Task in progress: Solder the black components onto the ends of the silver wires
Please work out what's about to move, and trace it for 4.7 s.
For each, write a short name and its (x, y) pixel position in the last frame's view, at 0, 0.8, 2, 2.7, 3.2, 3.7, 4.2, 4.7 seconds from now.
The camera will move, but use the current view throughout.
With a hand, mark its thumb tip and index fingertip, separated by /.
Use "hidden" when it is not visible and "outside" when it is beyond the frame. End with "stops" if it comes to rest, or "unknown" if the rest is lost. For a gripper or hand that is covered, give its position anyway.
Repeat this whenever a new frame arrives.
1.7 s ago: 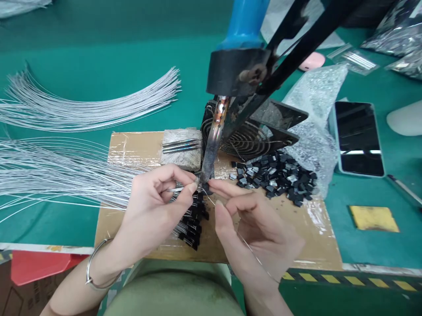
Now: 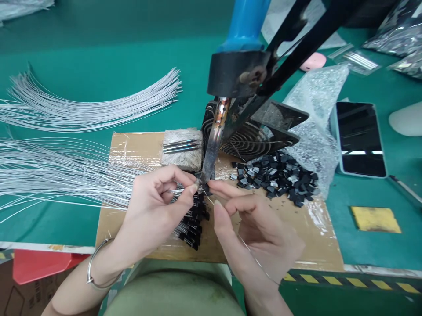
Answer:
small black component: (206, 189) (206, 188) (206, 189) (205, 190) (205, 190) (206, 190) (204, 192) (194, 188)
pair of silver wires: (176, 191) (176, 191) (176, 192) (176, 193) (176, 193) (177, 194) (176, 195) (167, 194)
left hand: (199, 188)/(195, 194) (198, 188)/(196, 196) (196, 190)/(196, 198) (197, 191)/(196, 199) (197, 192)/(196, 198) (196, 191)/(196, 199) (195, 193)/(196, 201) (176, 193)/(184, 196)
right hand: (213, 208)/(220, 220) (213, 209)/(220, 219) (211, 208)/(216, 217) (212, 208)/(217, 217) (211, 207)/(217, 216) (211, 205)/(216, 213) (208, 206)/(212, 216) (367, 212)/(301, 184)

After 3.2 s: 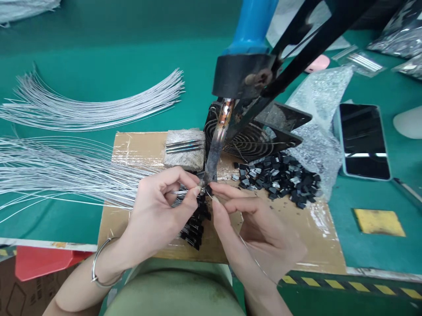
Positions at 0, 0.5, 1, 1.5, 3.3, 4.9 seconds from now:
thin solder wire: (243, 243) (243, 242) (244, 243) hidden (257, 240) (237, 240)
small black component: (208, 190) (208, 189) (207, 191) (196, 188) hidden hidden
pair of silver wires: (179, 192) (180, 193) (179, 194) (169, 193) hidden hidden
pair of silver wires: hidden hidden hidden hidden (87, 175) (177, 216)
left hand: (199, 191)/(198, 198) (199, 191)/(198, 199) (198, 193)/(198, 200) (179, 193)/(186, 196) (111, 177)/(104, 186) unknown
right hand: (214, 206)/(219, 215) (213, 204)/(218, 213) (211, 206)/(215, 216) (371, 214)/(303, 186) (268, 209)/(249, 213) (198, 222)/(204, 236)

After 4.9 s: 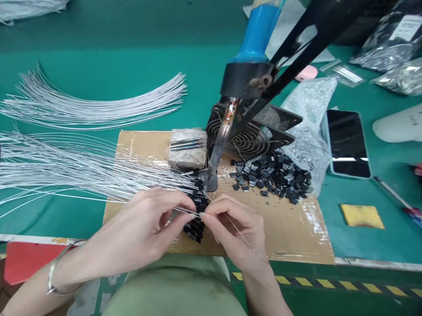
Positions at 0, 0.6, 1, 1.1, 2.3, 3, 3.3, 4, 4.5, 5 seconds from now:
thin solder wire: (237, 229) (244, 221) (235, 219) (235, 219) (237, 217) (237, 218) (239, 218) (243, 216) (239, 218) (259, 226)
pair of silver wires: (181, 209) (180, 200) (180, 200) (181, 200) (184, 202) (184, 200) (185, 201) (186, 202) (186, 201) (184, 199)
right hand: (201, 214)/(207, 227) (222, 199)/(211, 201) (208, 204)/(204, 201) (209, 205)/(204, 203) (213, 202)/(207, 204) (210, 201)/(206, 201) (212, 202)/(207, 203) (214, 202)/(210, 208) (213, 201)/(209, 204) (236, 187)/(239, 184)

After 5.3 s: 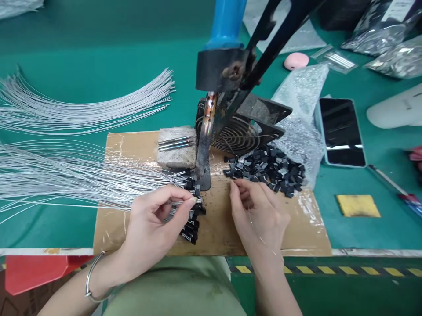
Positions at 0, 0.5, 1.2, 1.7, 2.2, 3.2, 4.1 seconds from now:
thin solder wire: (253, 225) (261, 223) (242, 222) (236, 217) (239, 224) stops
pair of silver wires: (175, 203) (173, 202) (177, 202) (176, 199) (175, 194) (173, 183) (172, 184)
small black component: (232, 180) (224, 200) (201, 199) (200, 196) (202, 189) (201, 180) (200, 181)
left hand: (189, 200)/(193, 205) (189, 198)/(189, 205) (193, 201)/(193, 209) (194, 198)/(194, 207) (193, 192)/(192, 201) (194, 180)/(192, 187) (192, 181)/(191, 188)
right hand: (234, 184)/(232, 184) (225, 193)/(222, 193) (205, 196)/(202, 196) (226, 193)/(205, 186) (228, 202)/(229, 218) (214, 198)/(220, 210) (213, 195)/(219, 209)

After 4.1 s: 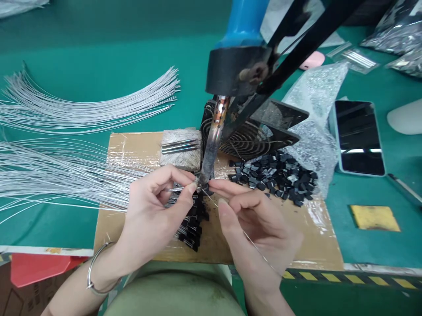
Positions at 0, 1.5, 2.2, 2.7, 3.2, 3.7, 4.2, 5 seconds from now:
thin solder wire: (245, 233) (243, 235) (241, 236) (240, 238) stops
right hand: (218, 203)/(225, 219) (219, 202)/(223, 218) (217, 203)/(221, 219) (213, 206)/(219, 218) (213, 207)/(219, 219) (212, 208)/(217, 219) (211, 207)/(216, 217) (211, 207)/(215, 216)

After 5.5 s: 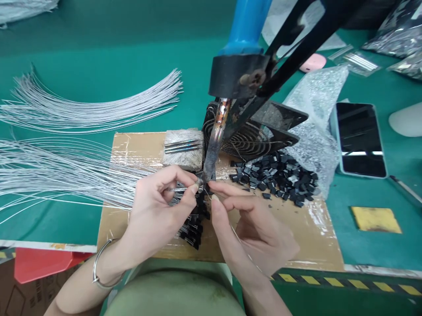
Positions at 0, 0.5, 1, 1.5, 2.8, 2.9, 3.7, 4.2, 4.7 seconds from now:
thin solder wire: (237, 238) (237, 239) (237, 239) (237, 239) (239, 241) (239, 241) (239, 241) (310, 211) (312, 214)
pair of silver wires: (178, 190) (178, 190) (178, 191) (178, 191) (178, 191) (178, 191) (178, 191) (172, 194) (166, 195)
small black component: (206, 189) (207, 189) (206, 189) (206, 189) (206, 190) (206, 190) (205, 190) (199, 191) (193, 190)
left hand: (197, 188)/(196, 195) (196, 188)/(197, 196) (196, 188)/(197, 196) (195, 188)/(196, 196) (196, 190)/(197, 197) (196, 190)/(197, 197) (196, 191)/(196, 198) (188, 193)/(189, 200) (183, 195)/(182, 202)
right hand: (212, 205)/(217, 213) (211, 205)/(216, 211) (211, 204)/(214, 210) (210, 202)/(214, 208) (210, 202)/(214, 209) (210, 201)/(214, 207) (210, 203)/(214, 208) (358, 213)/(287, 189) (333, 209)/(266, 190)

